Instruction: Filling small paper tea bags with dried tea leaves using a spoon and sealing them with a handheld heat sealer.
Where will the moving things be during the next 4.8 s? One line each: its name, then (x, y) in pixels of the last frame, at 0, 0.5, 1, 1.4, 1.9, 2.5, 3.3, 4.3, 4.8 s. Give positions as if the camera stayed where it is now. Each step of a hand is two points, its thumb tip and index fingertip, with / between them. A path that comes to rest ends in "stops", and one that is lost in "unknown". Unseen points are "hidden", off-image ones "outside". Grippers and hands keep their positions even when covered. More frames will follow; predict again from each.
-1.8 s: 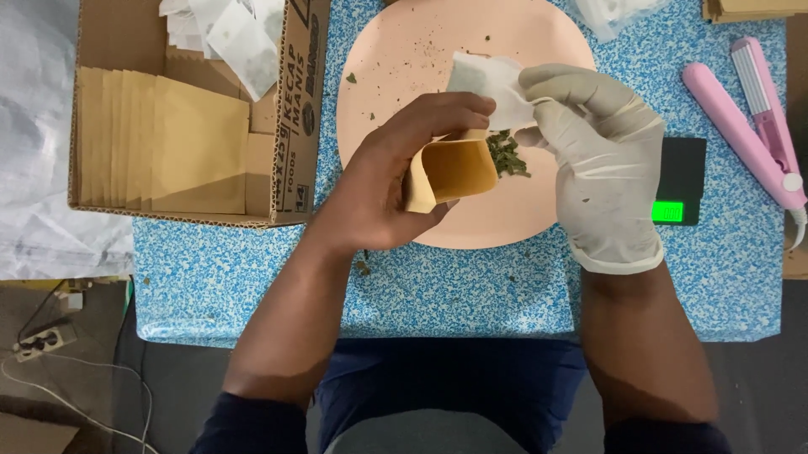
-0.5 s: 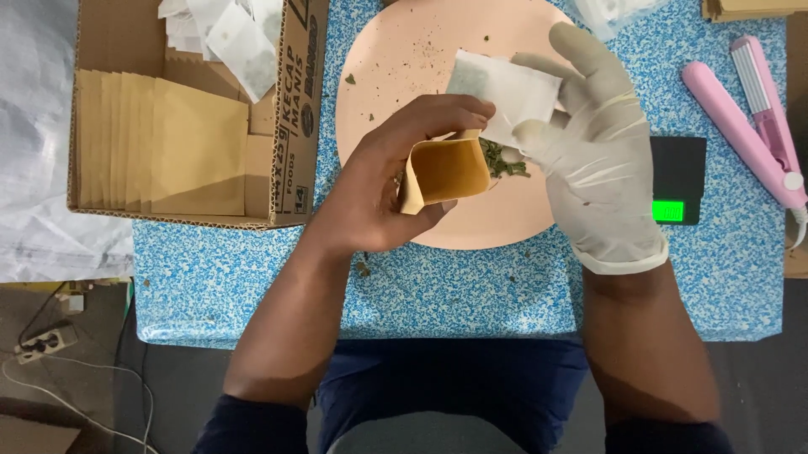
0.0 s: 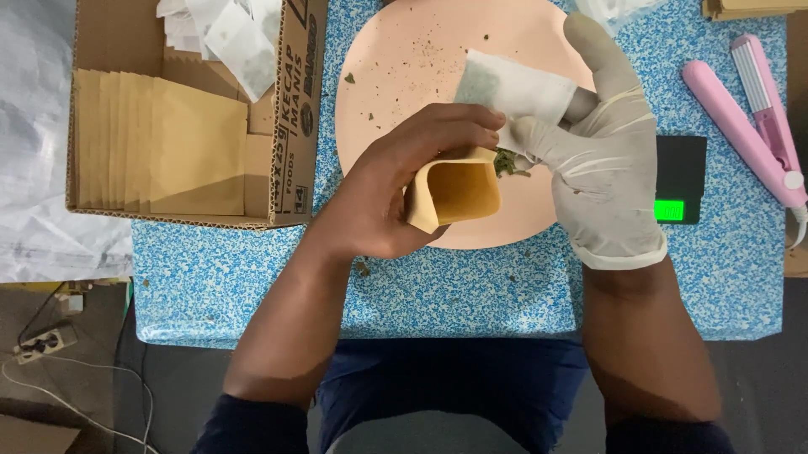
brown kraft paper pouch: (454, 190) (459, 201) (444, 130) (444, 126) (440, 121) (441, 120) (451, 129) (453, 131) (458, 135)
white filled tea bag: (516, 96) (533, 96) (543, 110) (536, 105) (527, 113) (523, 119) (516, 124) (509, 124) (507, 126)
left hand: (436, 214)/(490, 139) (442, 218)/(499, 146) (442, 162)/(443, 70) (448, 158)/(437, 61) (445, 155)/(429, 54) (430, 160)/(431, 55) (436, 153)/(443, 66) (434, 153)/(443, 71) (444, 160)/(450, 74)
right hand: (514, 125)/(572, 27) (538, 119)/(571, 40) (569, 128)/(598, 39) (553, 123)/(583, 43) (538, 130)/(563, 53) (527, 133)/(548, 61) (512, 140)/(522, 76) (526, 125)/(537, 62) (522, 126)/(537, 65)

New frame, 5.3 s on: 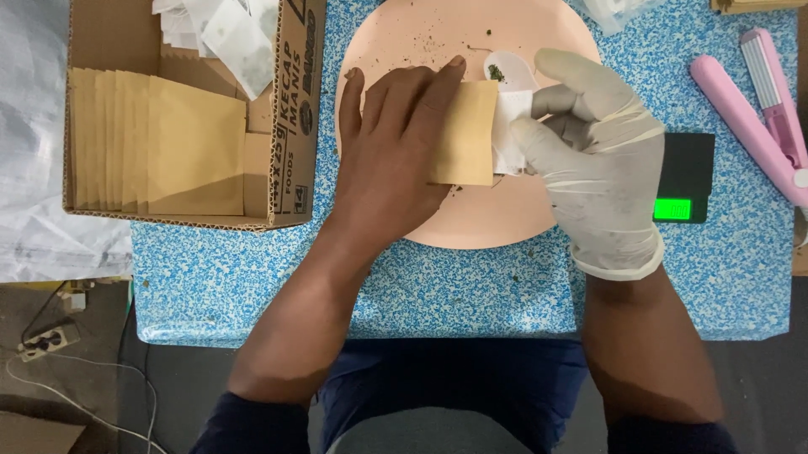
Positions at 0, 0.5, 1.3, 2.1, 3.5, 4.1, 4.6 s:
brown kraft paper pouch: (462, 134) (466, 137) (456, 139) (472, 149) (470, 132) (486, 115) (491, 111)
left hand: (449, 161)/(453, 70) (452, 160)/(457, 73) (465, 173)/(456, 72) (421, 174)/(468, 88) (391, 125)/(415, 105) (404, 107)/(417, 83) (408, 108)/(415, 81)
right hand: (522, 129)/(540, 61) (514, 135)/(531, 66) (507, 132)/(487, 149) (507, 137)/(507, 124) (498, 152)/(514, 51) (506, 131)/(530, 37) (494, 133)/(532, 54)

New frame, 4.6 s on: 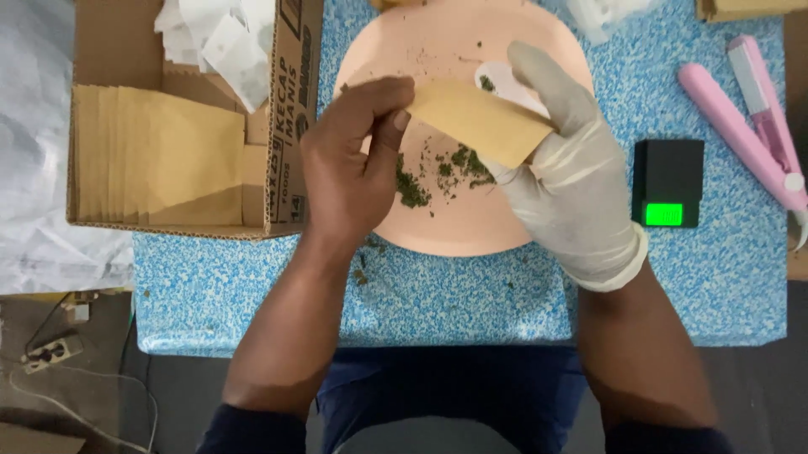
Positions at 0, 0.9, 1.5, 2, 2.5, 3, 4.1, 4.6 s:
brown kraft paper pouch: (478, 120) (474, 119) (474, 118) (469, 118) (466, 118) (464, 120) (456, 148) (462, 143)
left hand: (398, 118)/(404, 92) (392, 112)/(403, 89) (391, 112)/(399, 87) (389, 110)/(398, 84) (387, 108)/(396, 84) (385, 107)/(393, 83) (422, 149)/(434, 123) (419, 144)/(430, 125)
right hand: (482, 140)/(516, 64) (479, 147)/(505, 80) (499, 140)/(504, 101) (497, 141)/(505, 135) (497, 142)/(500, 132) (490, 143)/(494, 128) (505, 143)/(500, 161) (512, 143)/(523, 116)

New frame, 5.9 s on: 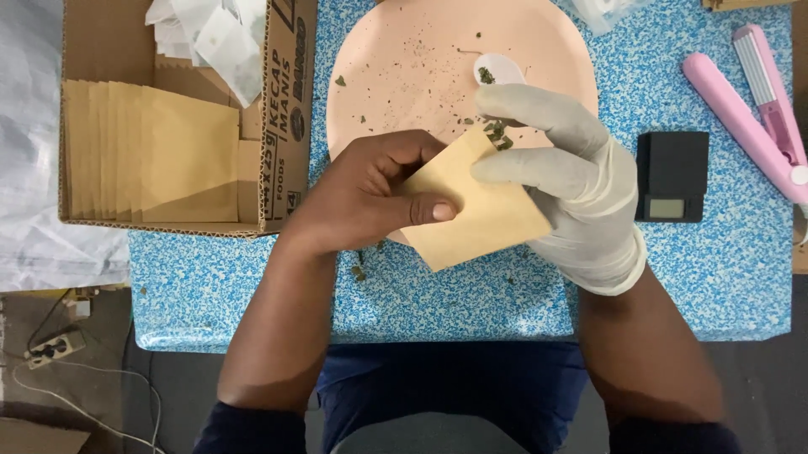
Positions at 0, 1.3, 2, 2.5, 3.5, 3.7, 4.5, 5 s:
brown kraft paper pouch: (473, 202) (465, 167) (465, 169) (468, 168) (469, 169) (468, 169) (463, 161) (455, 138)
left hand: (452, 209)/(462, 170) (445, 163)/(445, 154) (445, 163)/(445, 155) (448, 163)/(447, 157) (449, 165)/(446, 162) (449, 166)/(446, 163) (444, 156)/(432, 160) (431, 139)/(435, 123)
right hand: (482, 167)/(487, 174) (506, 121)/(496, 102) (492, 126)/(493, 103) (489, 133)/(486, 105) (483, 140)/(479, 109) (480, 140)/(476, 112) (494, 130)/(483, 112) (540, 110)/(520, 88)

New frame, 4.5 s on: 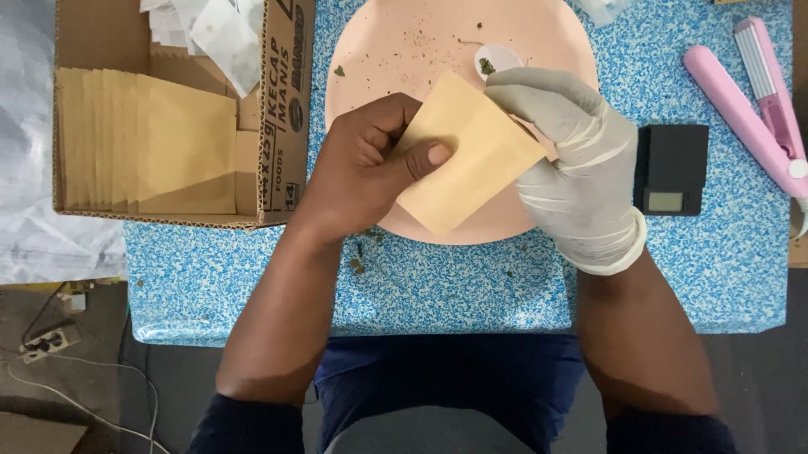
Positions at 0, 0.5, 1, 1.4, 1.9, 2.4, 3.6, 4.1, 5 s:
brown kraft paper pouch: (465, 153) (457, 129) (458, 130) (456, 133) (448, 138) (446, 131) (487, 180) (509, 208) (506, 224)
pink handheld heat sealer: (754, 108) (754, 108) (754, 108) (754, 108) (754, 108) (754, 108) outside (632, 209) (570, 210)
left hand: (446, 147)/(433, 152) (432, 130)/(437, 114) (440, 134)/(441, 113) (444, 135)/(441, 125) (442, 131)/(414, 148) (417, 109)/(372, 146) (464, 155)/(404, 175) (494, 187)/(438, 201) (501, 201)/(499, 206)
right hand: (496, 121)/(485, 103) (543, 101)/(522, 79) (513, 117)/(517, 96) (502, 132)/(508, 101) (500, 115)/(504, 111) (728, 46)/(739, 22) outside (626, 250)/(663, 156) (568, 241)/(593, 184)

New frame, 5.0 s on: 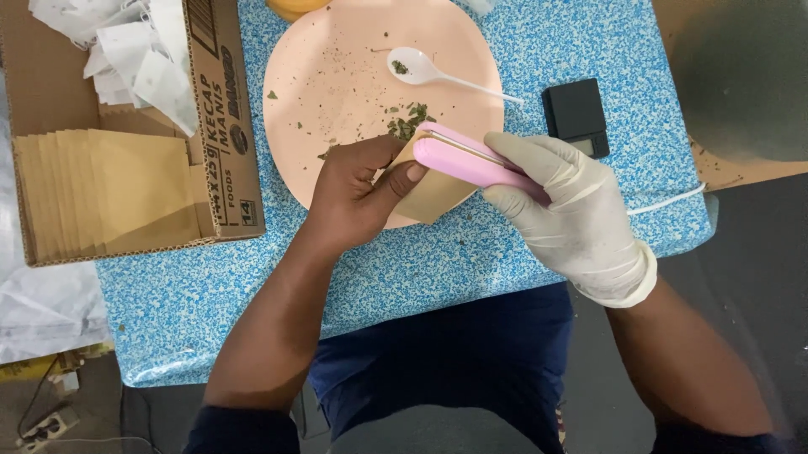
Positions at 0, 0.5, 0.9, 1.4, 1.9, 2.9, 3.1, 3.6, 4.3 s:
brown kraft paper pouch: (429, 184) (428, 183) (426, 167) (419, 106) (401, 119) stops
pink handheld heat sealer: (480, 161) (478, 159) (475, 137) (474, 66) (453, 86) (451, 92) stops
left hand: (417, 164)/(422, 171) (417, 163)/(418, 175) (409, 152)/(405, 163) (382, 126)/(382, 118) (377, 126)/(376, 118) (381, 127)/(380, 124) stops
right hand: (487, 189)/(494, 135) (486, 184)/(494, 137) (489, 157)/(494, 111) (490, 89)/(489, 47) (465, 106)/(470, 69) (465, 112)/(471, 72) stops

